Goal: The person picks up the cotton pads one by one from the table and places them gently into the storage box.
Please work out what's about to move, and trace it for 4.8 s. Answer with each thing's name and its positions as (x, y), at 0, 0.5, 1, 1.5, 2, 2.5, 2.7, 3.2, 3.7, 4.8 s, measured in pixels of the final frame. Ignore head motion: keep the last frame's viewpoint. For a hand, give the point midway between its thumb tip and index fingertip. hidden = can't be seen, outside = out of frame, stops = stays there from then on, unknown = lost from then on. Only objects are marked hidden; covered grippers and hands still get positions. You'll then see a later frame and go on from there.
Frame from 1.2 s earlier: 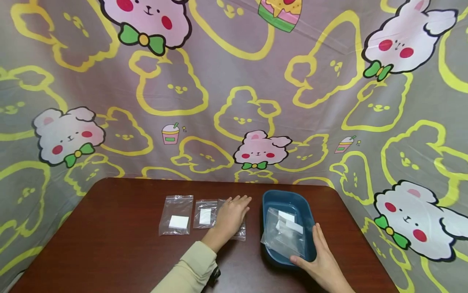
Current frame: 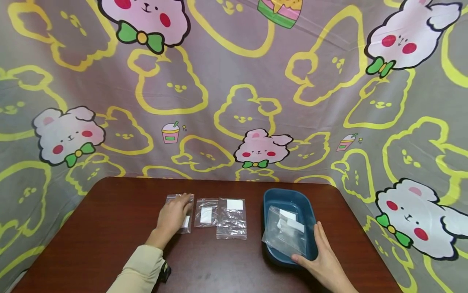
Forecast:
clear zip bag with white cotton pad: (186, 218) (181, 211) (182, 210) (183, 210) (183, 211) (183, 212) (183, 211) (183, 211) (181, 209) (175, 197)
left hand: (190, 200) (183, 206) (185, 208) (185, 209) (185, 210) (184, 211) (184, 211) (183, 211) (181, 206) (174, 190)

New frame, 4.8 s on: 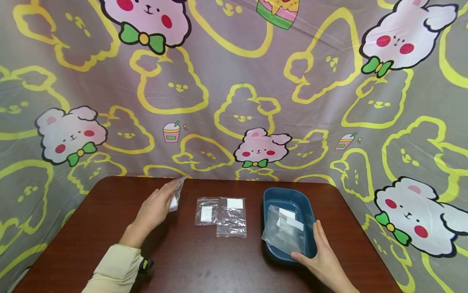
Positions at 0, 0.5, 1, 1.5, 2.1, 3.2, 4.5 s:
clear zip bag with white cotton pad: (176, 194) (182, 194) (192, 194) (204, 193) (220, 196) (245, 196) (286, 201)
left hand: (175, 188) (181, 190) (192, 190) (204, 191) (221, 192) (246, 193) (286, 199)

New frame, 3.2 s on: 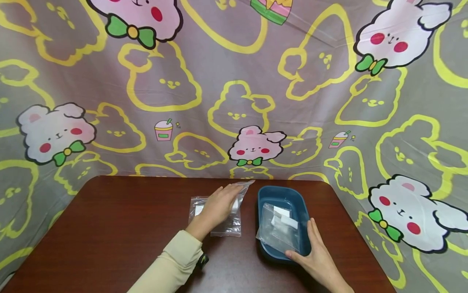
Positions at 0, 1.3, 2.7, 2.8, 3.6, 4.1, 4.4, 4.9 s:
clear zip bag with white cotton pad: (239, 195) (281, 200) (284, 218) stops
left hand: (241, 192) (280, 198) (289, 205) (286, 204) (236, 197) (212, 202) (210, 206) (207, 207)

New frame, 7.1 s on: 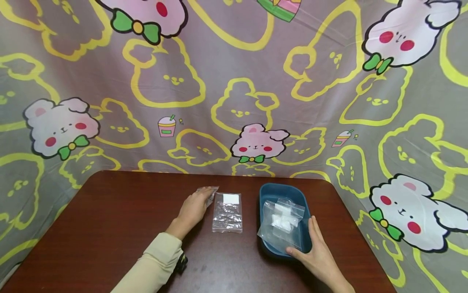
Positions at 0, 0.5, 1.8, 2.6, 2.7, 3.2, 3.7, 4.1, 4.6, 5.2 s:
small clear zip bag with white cotton pad: (211, 195) (221, 191) (267, 193) (290, 195) (291, 195) (300, 198) (281, 212) stops
left hand: (211, 195) (221, 191) (268, 192) (290, 196) (292, 196) (298, 198) (294, 199) (282, 197) (252, 194) (236, 201)

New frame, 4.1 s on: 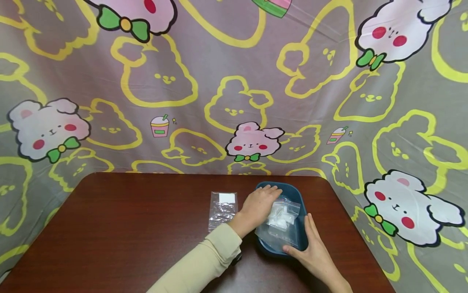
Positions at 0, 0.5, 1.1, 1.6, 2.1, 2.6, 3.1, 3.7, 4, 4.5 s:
crinkled clear zip bag with white cotton pad: (223, 211) (223, 211) (223, 211) (228, 211) (228, 210) (226, 208) (224, 207) (225, 205) (228, 202) (237, 197)
left hand: (278, 196) (248, 193) (232, 201) (231, 207) (230, 206) (223, 203) (222, 203) (220, 200) (223, 197) (232, 191)

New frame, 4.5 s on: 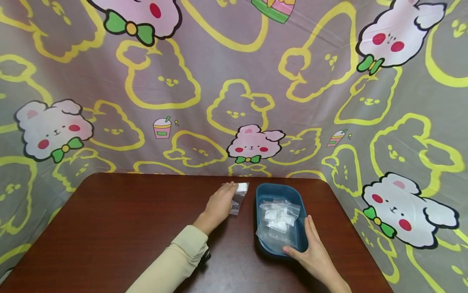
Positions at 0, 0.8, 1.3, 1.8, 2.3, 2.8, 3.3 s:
crinkled clear zip bag with white cotton pad: (238, 198) (265, 194) (283, 194) (291, 195) (294, 196) (291, 207) (286, 217)
left hand: (233, 192) (260, 188) (278, 187) (286, 187) (289, 189) (290, 192) (289, 196)

